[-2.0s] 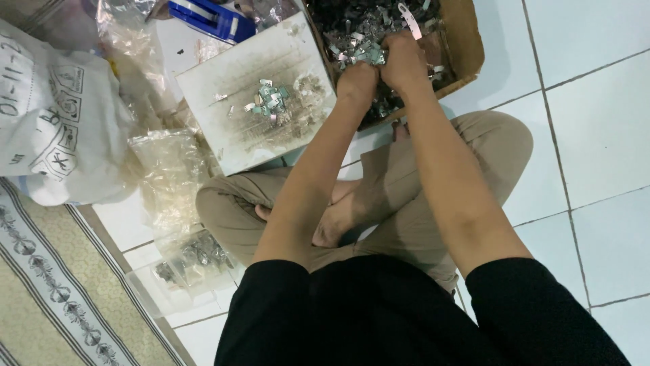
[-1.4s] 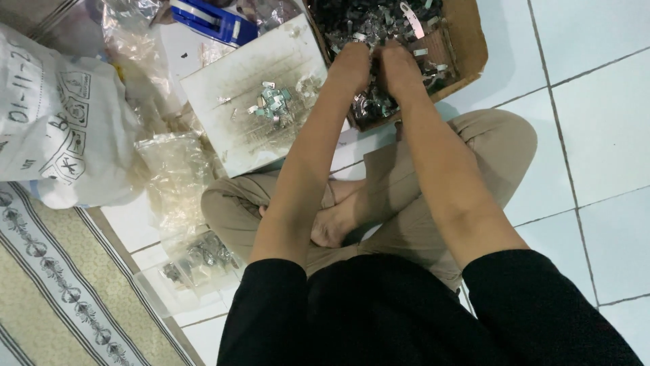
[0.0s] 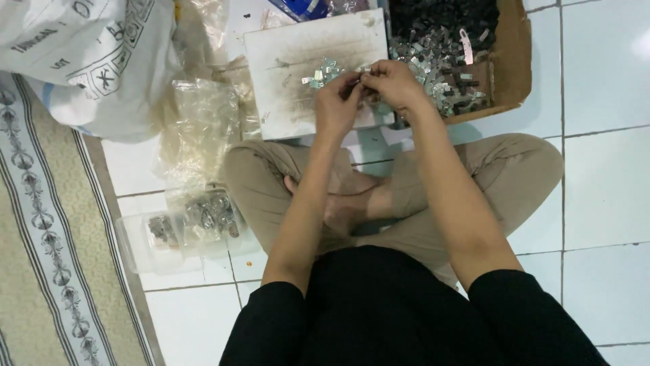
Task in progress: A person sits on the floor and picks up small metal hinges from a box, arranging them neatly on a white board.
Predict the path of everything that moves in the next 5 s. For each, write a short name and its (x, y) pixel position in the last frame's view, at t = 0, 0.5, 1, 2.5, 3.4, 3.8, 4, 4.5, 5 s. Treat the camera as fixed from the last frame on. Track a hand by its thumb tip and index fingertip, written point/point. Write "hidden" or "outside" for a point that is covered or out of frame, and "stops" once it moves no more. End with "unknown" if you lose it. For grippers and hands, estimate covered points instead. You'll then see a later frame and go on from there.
handful of small metal hinges: (363, 79) (328, 75) hidden hidden hidden hidden hidden hidden hidden
handful of small metal hinges: hidden hidden hidden (413, 76) (426, 64) (340, 77) (328, 79) hidden hidden
left hand: (359, 84)/(361, 76) (337, 103)/(294, 73) (331, 89)/(301, 62) (398, 104)/(408, 89) (421, 63)/(425, 49) (331, 85)/(338, 69) (321, 85)/(326, 68) (323, 104)/(306, 73) (315, 110)/(302, 87)
right hand: (362, 78)/(364, 80) (333, 76)/(324, 67) (339, 79)/(324, 66) (427, 95)/(413, 89) (434, 62)/(437, 57) (346, 80)/(341, 75) (336, 79)/(326, 73) (341, 101)/(338, 57) (345, 97)/(334, 70)

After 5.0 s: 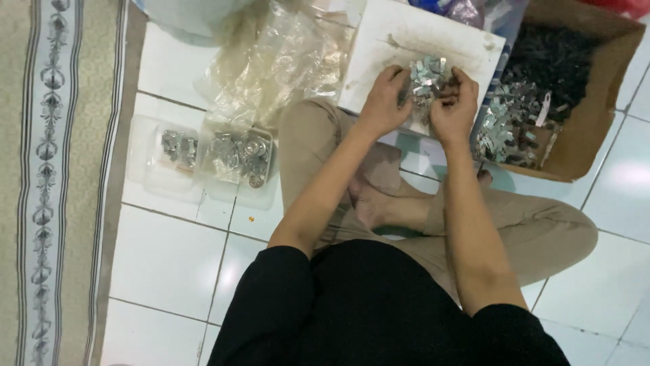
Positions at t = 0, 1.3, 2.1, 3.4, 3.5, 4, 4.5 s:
small clear plastic bag: hidden (322, 56) (404, 113) (402, 119) (406, 114) (409, 118) (399, 112)
left hand: (411, 97)/(411, 69) (330, 58)/(333, 56) (406, 112)/(396, 114) (399, 130)/(396, 130) (400, 131)/(393, 131) (415, 139)/(425, 106) (409, 117)/(409, 91)
right hand: (447, 99)/(454, 68) (447, 100)/(459, 78) (410, 122)/(414, 114) (406, 126)/(408, 117) (407, 128)/(406, 123) (420, 118)/(419, 116) (431, 113)/(444, 102)

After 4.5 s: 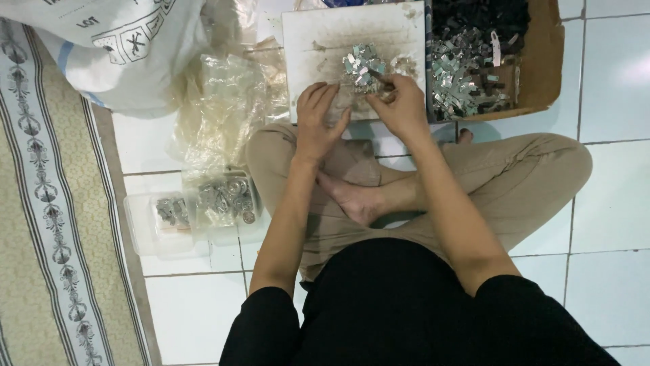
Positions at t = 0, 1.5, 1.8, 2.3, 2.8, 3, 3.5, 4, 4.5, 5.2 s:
small clear plastic bag: (338, 106) (333, 90) (336, 86) (339, 89) (331, 80) (327, 81) (326, 84) (330, 85) (334, 86) (337, 89)
pile of small silver hinges: (363, 66) (352, 63) (351, 66) (346, 63) (357, 70) (355, 70) (343, 66) (355, 70) stops
left hand: (350, 106)/(339, 84) (342, 91)/(331, 70) (348, 87)/(335, 64) (352, 90)/(339, 66) (343, 82)/(325, 63) (339, 82)/(320, 61) (336, 85)/(322, 68) (338, 86)/(327, 68) (343, 88)/(327, 67) (348, 90)/(334, 66)
right hand: (370, 95)/(380, 79) (365, 70)/(365, 65) (357, 72)/(359, 75) (357, 81)/(365, 82) (376, 69)/(384, 57) (351, 104)/(381, 55) (345, 71)/(341, 56) (346, 94)/(357, 43) (367, 70)/(360, 58) (356, 61)/(356, 53)

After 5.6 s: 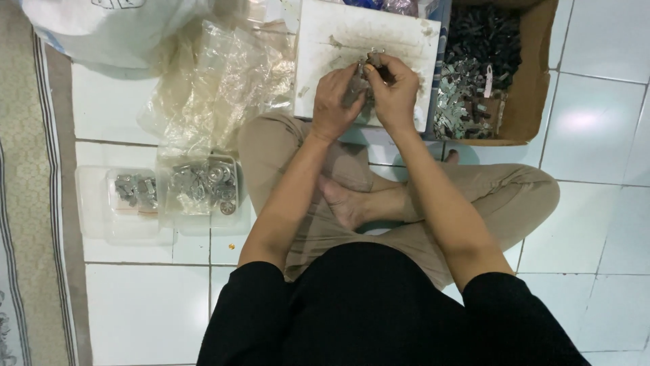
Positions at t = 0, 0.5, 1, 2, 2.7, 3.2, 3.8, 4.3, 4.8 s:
right hand: (368, 67)/(370, 56) (371, 73)/(374, 63) (375, 79)/(377, 69) (374, 80)/(372, 74) (371, 69)/(372, 56) (377, 78)/(377, 59) (379, 96)/(402, 72) (366, 87)/(398, 40) (368, 71)/(374, 59)

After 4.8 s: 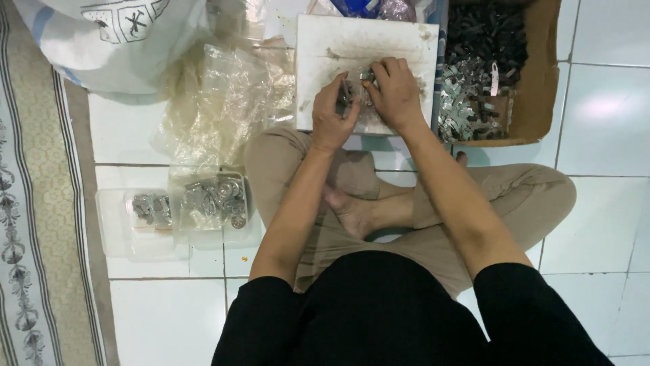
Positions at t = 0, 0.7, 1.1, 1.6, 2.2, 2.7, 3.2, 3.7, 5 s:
pile of small silver hinges: (371, 78) (377, 81) (366, 87) (378, 88) (375, 83) (371, 92) (376, 91) (373, 82) (376, 91)
right hand: (367, 82)/(372, 69) (381, 72)/(384, 62) (359, 87)/(361, 75) (382, 108)/(405, 83) (371, 100)/(383, 65) (375, 94)/(369, 77) (379, 90)/(375, 82) (370, 79)/(373, 68) (381, 88)/(403, 61)

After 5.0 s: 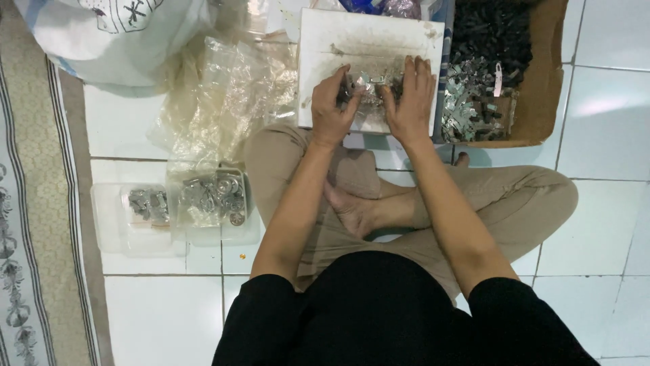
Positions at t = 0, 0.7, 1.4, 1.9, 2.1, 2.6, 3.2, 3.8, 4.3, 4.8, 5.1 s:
right hand: (385, 85)/(408, 58) (365, 87)/(376, 55) (368, 105)/(401, 67) (384, 87)/(386, 76) (382, 85)/(387, 79) (383, 88)/(382, 80) (370, 84)/(365, 78) (395, 117)/(397, 99) (388, 88)/(396, 73) (375, 84)/(374, 75) (380, 86)/(381, 77)

